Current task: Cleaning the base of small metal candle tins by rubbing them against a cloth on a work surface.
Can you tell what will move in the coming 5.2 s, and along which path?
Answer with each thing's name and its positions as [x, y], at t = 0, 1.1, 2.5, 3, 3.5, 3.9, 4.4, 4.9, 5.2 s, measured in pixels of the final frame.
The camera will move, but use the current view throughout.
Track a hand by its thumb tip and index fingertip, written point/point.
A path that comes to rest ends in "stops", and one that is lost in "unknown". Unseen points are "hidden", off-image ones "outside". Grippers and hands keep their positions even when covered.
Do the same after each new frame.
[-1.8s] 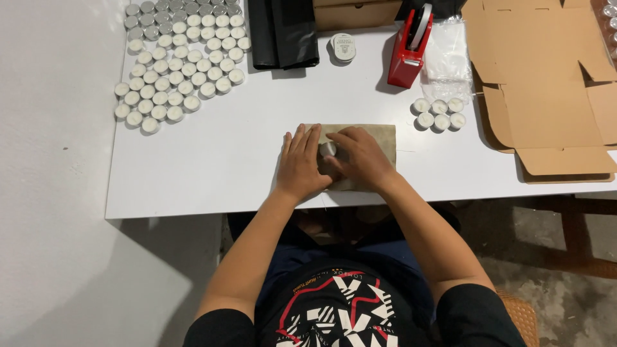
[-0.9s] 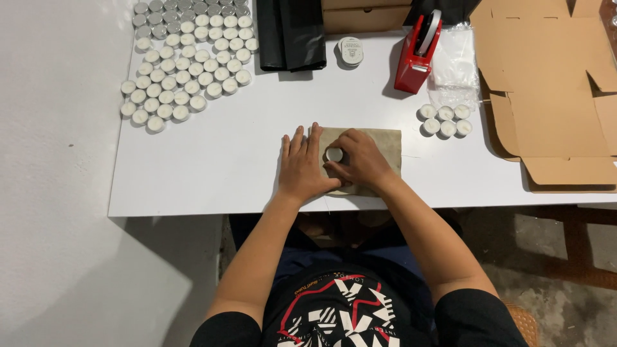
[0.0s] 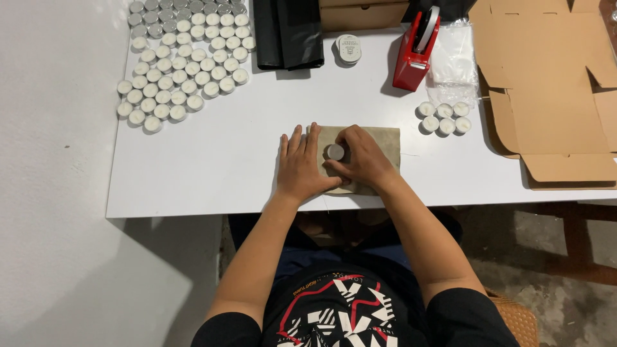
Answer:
left hand: [339, 182]/[316, 123] [350, 186]/[323, 133] stops
right hand: [329, 163]/[337, 140] [342, 159]/[344, 146] [336, 154]/[350, 145] [334, 164]/[350, 141] [339, 166]/[343, 147] [340, 165]/[345, 148] [341, 161]/[345, 147] [338, 158]/[350, 145] [336, 160]/[350, 148]

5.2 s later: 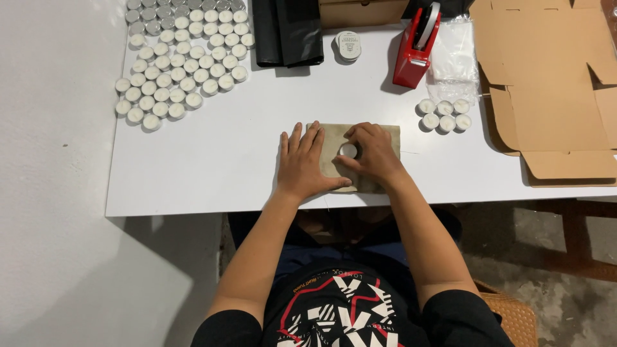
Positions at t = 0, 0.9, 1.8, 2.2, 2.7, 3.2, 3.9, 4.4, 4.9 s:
right hand: [335, 158]/[350, 145] [343, 158]/[343, 141] [346, 144]/[343, 134] [342, 150]/[343, 138] [340, 155]/[343, 146] [338, 157]/[345, 150] [345, 145]/[344, 137] [345, 145]/[345, 134] [341, 152]/[342, 136]

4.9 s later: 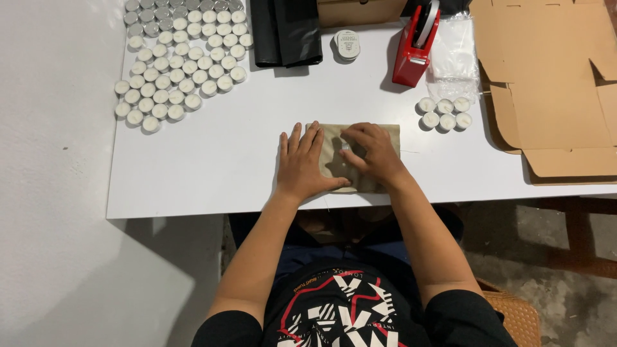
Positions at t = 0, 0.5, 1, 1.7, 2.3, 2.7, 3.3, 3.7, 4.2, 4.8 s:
white tealight candle in metal tin: [346, 147] [346, 150] [345, 154] [347, 143] [349, 144] [347, 148] [348, 144] [346, 149] [346, 149] [358, 140]
right hand: [341, 152]/[342, 136] [340, 157]/[345, 147] [339, 161]/[346, 151] [346, 147]/[343, 132] [349, 140]/[346, 135] [343, 150]/[344, 140] [344, 149]/[344, 137] [341, 155]/[344, 146] [341, 157]/[345, 144] [357, 150]/[356, 129]

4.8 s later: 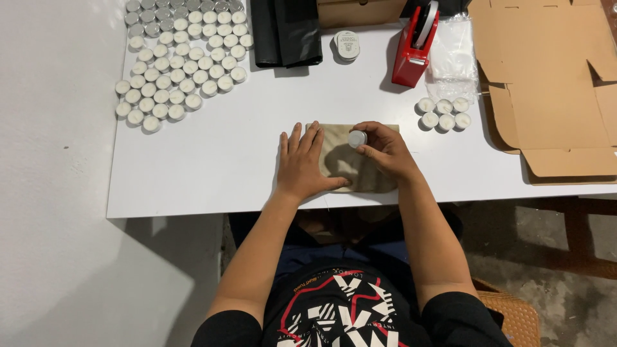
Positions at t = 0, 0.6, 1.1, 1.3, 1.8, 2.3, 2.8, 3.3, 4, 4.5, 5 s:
white tealight candle in metal tin: [358, 139] [345, 147] [347, 147] [348, 147] [346, 149] [348, 151] [345, 151] [346, 150] [346, 147] [359, 133] [407, 110]
right hand: [357, 149]/[356, 128] [343, 155]/[339, 140] [337, 157]/[343, 134] [344, 154]/[341, 142] [341, 157]/[345, 143] [341, 156]/[349, 144] [337, 158]/[354, 145] [342, 162]/[342, 137] [339, 154]/[351, 142] [351, 139]/[358, 126] [408, 117]/[410, 108]

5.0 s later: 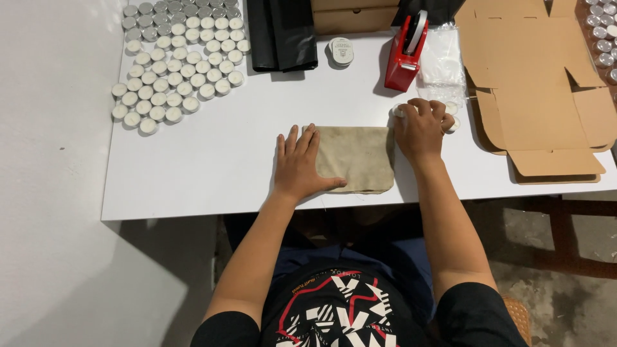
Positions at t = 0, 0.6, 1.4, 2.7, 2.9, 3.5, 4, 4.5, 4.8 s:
white tealight candle in metal tin: [190, 104] [190, 104] [226, 119] [327, 158] [328, 157] [325, 157] [322, 157] stops
left hand: [348, 185]/[317, 134] [276, 132]/[262, 107] [226, 126]/[224, 110] [323, 180]/[310, 140] stops
right hand: [400, 120]/[402, 111] [345, 153]/[349, 135] [345, 153]/[349, 137] [323, 164]/[335, 153] [321, 168]/[333, 141] [322, 169]/[324, 145] [322, 170]/[324, 146] [322, 169]/[322, 149] [315, 163]/[330, 151]

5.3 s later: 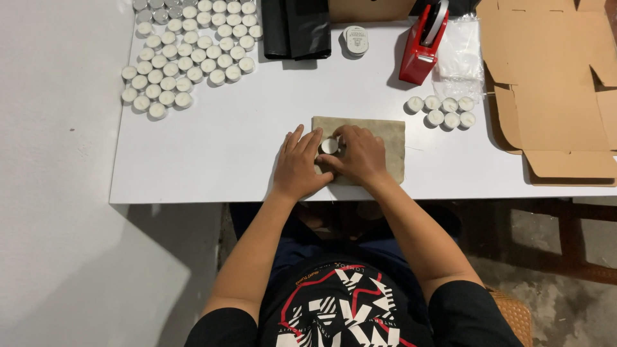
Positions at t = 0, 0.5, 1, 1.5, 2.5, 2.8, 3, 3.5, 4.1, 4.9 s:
white tealight candle in metal tin: [330, 146] [345, 144] [344, 145] [345, 146] [343, 146] [341, 147] [341, 147] [339, 147] stops
right hand: [321, 157]/[336, 137] [343, 152]/[351, 137] [337, 151]/[353, 141] [334, 152]/[346, 141] [329, 163]/[337, 132] [330, 156]/[346, 141] [337, 161]/[337, 139] [335, 156]/[336, 139] stops

